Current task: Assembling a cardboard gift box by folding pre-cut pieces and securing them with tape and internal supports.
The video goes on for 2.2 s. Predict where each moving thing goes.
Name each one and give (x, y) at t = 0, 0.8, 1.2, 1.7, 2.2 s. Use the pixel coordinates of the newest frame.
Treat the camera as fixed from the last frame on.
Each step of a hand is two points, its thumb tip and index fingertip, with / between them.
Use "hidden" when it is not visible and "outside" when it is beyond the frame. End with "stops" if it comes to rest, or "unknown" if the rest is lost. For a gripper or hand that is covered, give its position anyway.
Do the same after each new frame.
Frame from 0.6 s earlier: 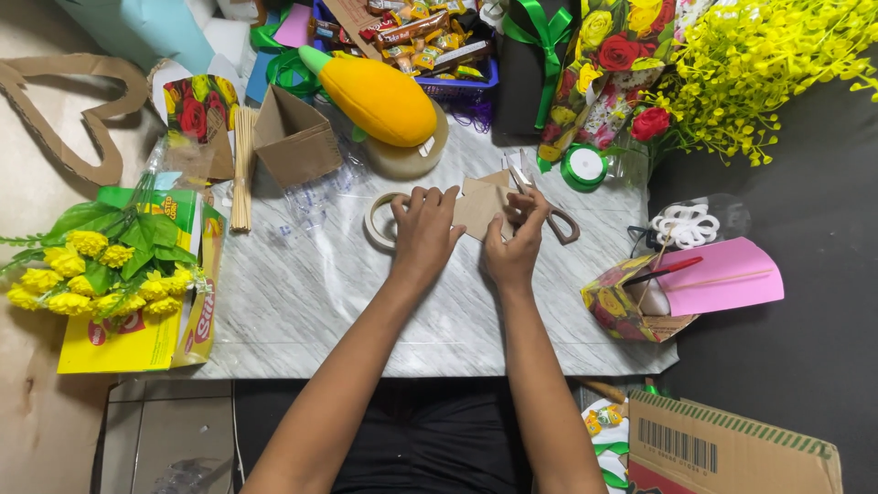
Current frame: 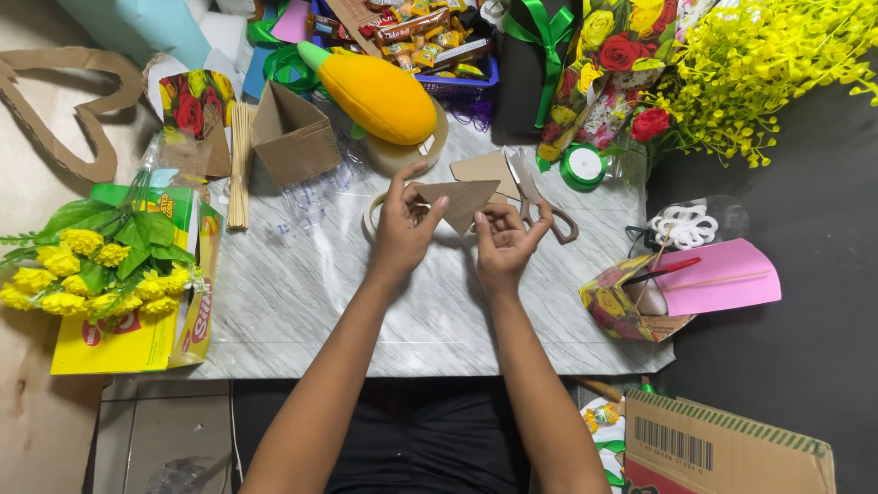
folded brown cardboard piece with tape: (457, 203) (440, 229) (438, 233) (450, 237) (445, 237)
left hand: (450, 205)/(430, 163) (434, 222)/(430, 220) (433, 213)/(434, 218) (453, 226)/(452, 229) (449, 223)/(448, 224)
right hand: (482, 216)/(538, 197) (475, 233)/(464, 210) (474, 227)/(454, 220) (488, 212)/(475, 221) (462, 218)/(468, 210)

